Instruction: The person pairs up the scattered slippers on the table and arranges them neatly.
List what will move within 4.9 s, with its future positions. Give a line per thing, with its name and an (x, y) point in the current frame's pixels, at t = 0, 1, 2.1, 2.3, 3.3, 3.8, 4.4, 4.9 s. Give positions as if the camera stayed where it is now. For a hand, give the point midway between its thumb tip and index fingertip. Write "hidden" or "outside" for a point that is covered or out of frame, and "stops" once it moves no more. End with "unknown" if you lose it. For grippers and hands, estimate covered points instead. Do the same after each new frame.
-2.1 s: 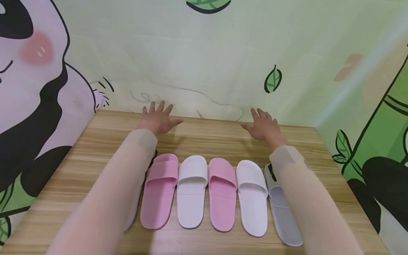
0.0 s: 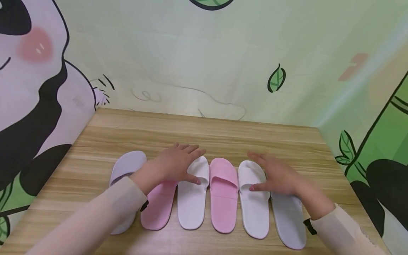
white slipper: (193, 192) (193, 191) (195, 182) (195, 178) (197, 164) (198, 159) (200, 154) (201, 150)
white slipper: (254, 198) (254, 198) (253, 190) (253, 186) (250, 172) (249, 167) (248, 161) (246, 155)
left hand: (202, 163) (198, 190) (198, 181) unknown
right hand: (243, 167) (241, 192) (240, 184) (240, 180) (238, 168) (237, 162) (236, 156) (234, 152)

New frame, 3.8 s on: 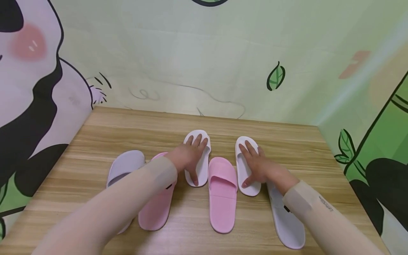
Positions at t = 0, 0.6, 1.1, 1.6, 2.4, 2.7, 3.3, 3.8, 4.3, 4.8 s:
white slipper: (197, 158) (198, 153) (199, 149) (200, 145) hidden hidden (206, 138) stops
white slipper: (248, 166) (246, 160) (245, 154) (243, 149) (241, 144) hidden hidden hidden hidden (232, 139)
right hand: (235, 161) (235, 155) (233, 151) (233, 146) (230, 141) unknown

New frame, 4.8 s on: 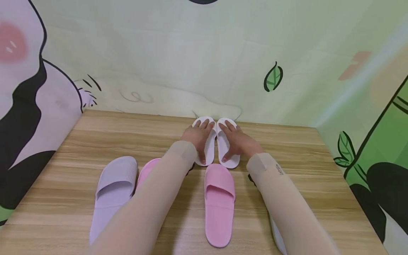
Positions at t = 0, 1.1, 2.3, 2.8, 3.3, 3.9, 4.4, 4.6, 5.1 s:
left hand: (207, 140) (206, 141) (183, 145) (167, 170) (163, 177) (165, 178) (160, 196) stops
right hand: (218, 140) (219, 140) (221, 148) (214, 171) (211, 176) (208, 177) (205, 197) stops

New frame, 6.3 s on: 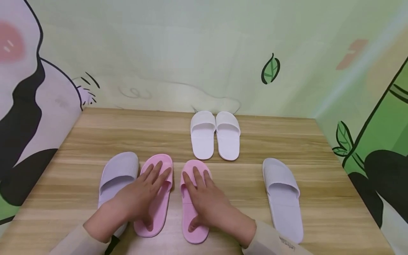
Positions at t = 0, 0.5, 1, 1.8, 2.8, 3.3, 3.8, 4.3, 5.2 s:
pink slipper: (154, 194) (154, 194) (153, 192) (150, 183) (147, 170) (146, 161) (146, 152) (147, 145) (150, 138)
pink slipper: (196, 200) (190, 198) (187, 196) (182, 187) (177, 173) (176, 163) (174, 153) (174, 146) (175, 140)
left hand: (163, 192) (163, 191) (163, 188) (161, 179) (158, 166) (157, 158) (155, 149) (156, 142) (158, 135)
right hand: (186, 195) (180, 193) (177, 189) (173, 180) (169, 166) unknown

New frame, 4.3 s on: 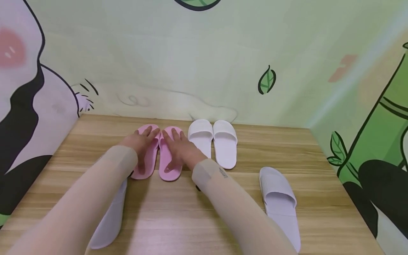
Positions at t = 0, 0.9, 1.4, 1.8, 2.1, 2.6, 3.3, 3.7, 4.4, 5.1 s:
pink slipper: (145, 152) (148, 145) stops
pink slipper: (171, 153) (172, 147) stops
left hand: (154, 148) (156, 141) (155, 142) (155, 142) (154, 142) (154, 142) (158, 142) (157, 149) (141, 165) (127, 178)
right hand: (165, 148) (167, 142) (167, 142) (168, 142) (169, 143) (169, 143) (177, 142) (189, 146) (223, 160) (258, 179)

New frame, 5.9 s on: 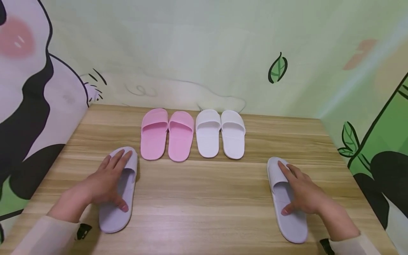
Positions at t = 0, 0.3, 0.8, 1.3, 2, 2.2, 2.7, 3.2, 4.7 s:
lavender-gray slipper: (119, 189) (118, 189) (119, 190) (124, 195) (135, 202) (139, 204) (147, 203) (155, 205) (175, 206)
lavender-gray slipper: (288, 199) (287, 199) (288, 199) (285, 202) (281, 204) (280, 204) (278, 204) (275, 204) (268, 206)
left hand: (134, 175) (134, 175) (135, 176) (141, 183) (152, 191) (153, 193) (162, 197) (170, 197) (187, 195)
right hand: (271, 182) (270, 181) (270, 181) (268, 183) (267, 184) (265, 184) (262, 186) (260, 185) (252, 186)

